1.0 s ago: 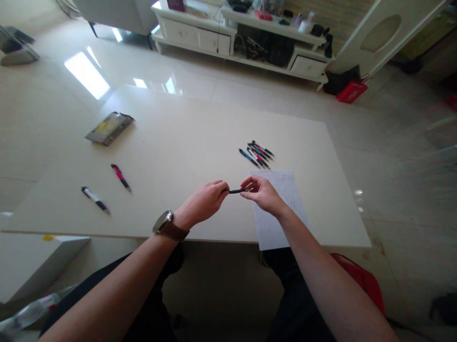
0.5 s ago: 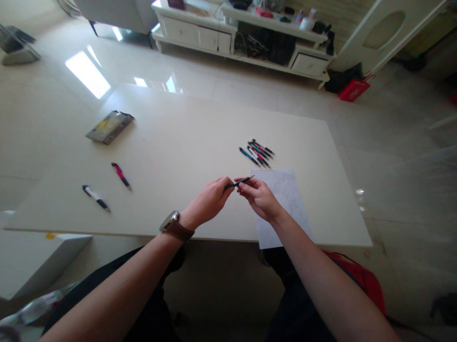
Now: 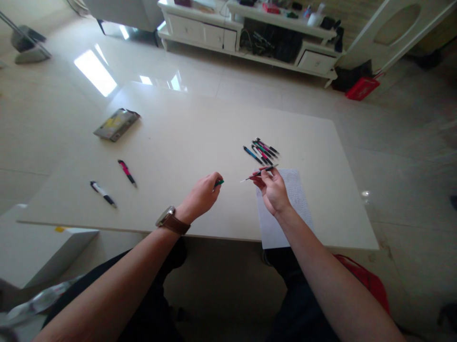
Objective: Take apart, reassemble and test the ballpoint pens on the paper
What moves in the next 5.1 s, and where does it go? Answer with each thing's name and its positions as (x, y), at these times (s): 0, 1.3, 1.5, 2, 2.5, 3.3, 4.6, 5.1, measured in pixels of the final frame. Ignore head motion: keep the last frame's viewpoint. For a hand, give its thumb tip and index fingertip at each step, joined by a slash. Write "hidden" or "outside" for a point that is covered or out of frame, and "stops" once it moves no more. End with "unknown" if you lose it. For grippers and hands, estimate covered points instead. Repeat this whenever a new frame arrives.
green pen barrel: (218, 182) (183, 188) stops
black pen grip section: (266, 170) (252, 183) (265, 175) (260, 174) (258, 174) (254, 178) (226, 194) (233, 195)
thin ink refill: (247, 179) (243, 196) (244, 190) (202, 186) stops
metal pen tip cone: (276, 165) (257, 176) (271, 170) (267, 168) (264, 169) (262, 176) hidden hidden
left hand: (220, 185)/(223, 184) (246, 205)/(244, 204) (238, 203)/(238, 205) (200, 196)/(198, 199) (187, 190)/(190, 182) (191, 187)/(191, 179) (222, 196)/(222, 200) (232, 199)/(228, 201)
right hand: (261, 168)/(261, 170) (247, 185)/(247, 187) (258, 173)/(259, 177) (253, 174)/(257, 178) (252, 176)/(255, 179) (251, 179)/(248, 178) (229, 189)/(234, 202) (237, 180)/(246, 198)

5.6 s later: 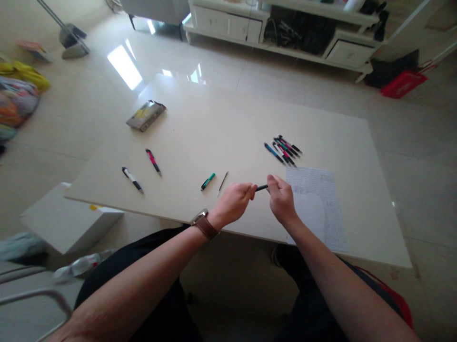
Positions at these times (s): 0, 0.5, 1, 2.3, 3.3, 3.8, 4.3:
black pen grip section: (261, 187) (254, 189) (256, 183) (234, 186) stops
small pen spring: hidden hidden hidden hidden hidden (240, 185) (250, 187)
left hand: (257, 184)/(251, 201) (250, 184)/(247, 202) (257, 185)/(253, 187) (220, 189)/(222, 191) (222, 193)/(223, 197) (216, 192)/(216, 196) (232, 219)/(229, 223)
right hand: (268, 175)/(270, 192) (257, 182)/(260, 188) (255, 178)/(260, 180) (242, 192)/(238, 177) (247, 167)/(257, 166) (238, 182)/(241, 182) (249, 189)/(250, 191)

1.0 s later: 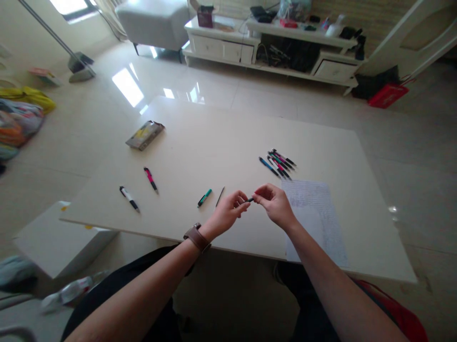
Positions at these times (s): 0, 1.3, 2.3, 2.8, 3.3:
black pen grip section: (251, 199) (230, 202) stops
small pen spring: hidden hidden hidden (236, 200) (246, 203)
left hand: (252, 202)/(248, 203) (217, 205)/(218, 207) (219, 210)/(219, 213) (213, 208)/(213, 212) (229, 237)/(226, 241)
right hand: (250, 195)/(255, 196) (239, 207)/(234, 192) (242, 184)/(252, 181) (235, 198)/(237, 198) (245, 205)/(246, 206)

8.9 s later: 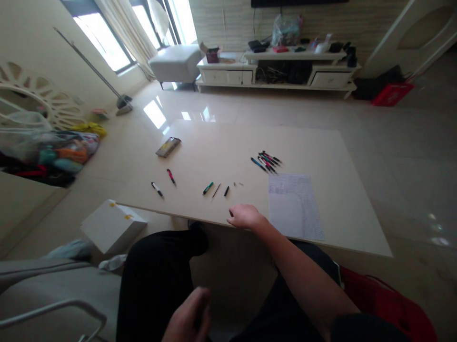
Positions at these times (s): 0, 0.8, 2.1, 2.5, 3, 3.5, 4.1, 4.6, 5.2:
green pen barrel: (208, 188) (210, 179) (233, 181) (234, 183) (232, 183) (228, 181) (223, 178) (223, 177) (227, 179)
thin ink refill: (216, 190) (216, 190) (242, 179) (251, 170) (242, 175) (238, 176) (235, 173) (236, 175) (239, 177)
small pen spring: (241, 184) (241, 184) hidden hidden hidden hidden (241, 182) (244, 171) (242, 173)
left hand: (218, 306)/(219, 303) (211, 181)/(210, 181) (239, 184)/(235, 188) (241, 187)/(240, 188) (239, 187)/(237, 190) (235, 185)/(234, 184) (230, 179)/(229, 179) (230, 176)/(230, 183) (233, 178)/(232, 185)
right hand: (231, 220)/(233, 217) (235, 200)/(239, 203) (238, 180)/(238, 184) (250, 167)/(252, 171) (237, 175)/(238, 178) (232, 176)/(233, 180) (242, 185)/(242, 183) (245, 172)/(246, 173) (243, 171)/(245, 172)

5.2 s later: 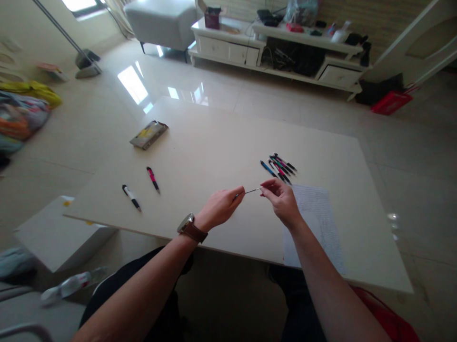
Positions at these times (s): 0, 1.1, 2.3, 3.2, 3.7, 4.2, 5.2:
green pen barrel: (237, 196) hidden (239, 193) (229, 185) hidden hidden hidden
black pen grip section: hidden (232, 207) (255, 184) (238, 181) (239, 186) (244, 187) (249, 194)
thin ink refill: (251, 191) (238, 178) (249, 188) hidden hidden hidden hidden
metal pen tip cone: hidden (239, 196) (239, 196) (239, 196) (236, 202) (255, 185) hidden
small pen spring: (259, 189) (244, 174) hidden hidden hidden hidden hidden
left hand: (245, 195)/(242, 203) (232, 182)/(232, 193) (248, 191)/(246, 197) (235, 186)/(233, 183) (235, 188)/(234, 191) (239, 189)/(239, 193) (243, 193)/(240, 198)
right hand: (260, 187)/(261, 187) (228, 211)/(227, 208) (250, 187)/(257, 175) (246, 200)/(242, 196) (239, 202)/(234, 205) (257, 181)/(262, 181) (252, 184)/(257, 202)

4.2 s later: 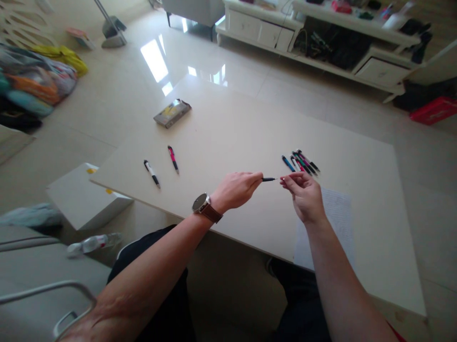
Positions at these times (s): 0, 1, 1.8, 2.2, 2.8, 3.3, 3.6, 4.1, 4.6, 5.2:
green pen barrel: hidden hidden (258, 183) (260, 184) (262, 189) (264, 192) (268, 200) (337, 201) (384, 217) (372, 211)
black pen grip section: (268, 180) (271, 187) (268, 184) (269, 184) (274, 187) (273, 194) (281, 204) (343, 213) (357, 224) (330, 215)
metal pen tip cone: (281, 180) hidden (276, 185) (278, 185) hidden hidden hidden hidden (357, 228) (329, 219)
scribbled sheet of paper: (325, 229) (325, 229) (325, 229) (325, 229) (325, 229) (325, 229) (325, 229) (325, 229) (323, 231) (296, 226)
left hand: (263, 181)/(260, 186) (267, 186)/(260, 190) (266, 185)/(261, 184) (267, 188)/(265, 183) (269, 187)/(265, 190) (256, 191)/(265, 186) (265, 199)/(273, 195) (289, 224)/(294, 221) (297, 253)/(307, 247) (292, 246)/(295, 239)
right hand: (283, 176)/(287, 177) (278, 178)/(278, 197) (273, 185)/(276, 191) (273, 186)/(276, 194) (279, 183)/(287, 201) (266, 196)/(264, 193) (273, 205)/(269, 206) (327, 205)/(321, 205) (406, 206)/(379, 223) (392, 202)/(372, 222)

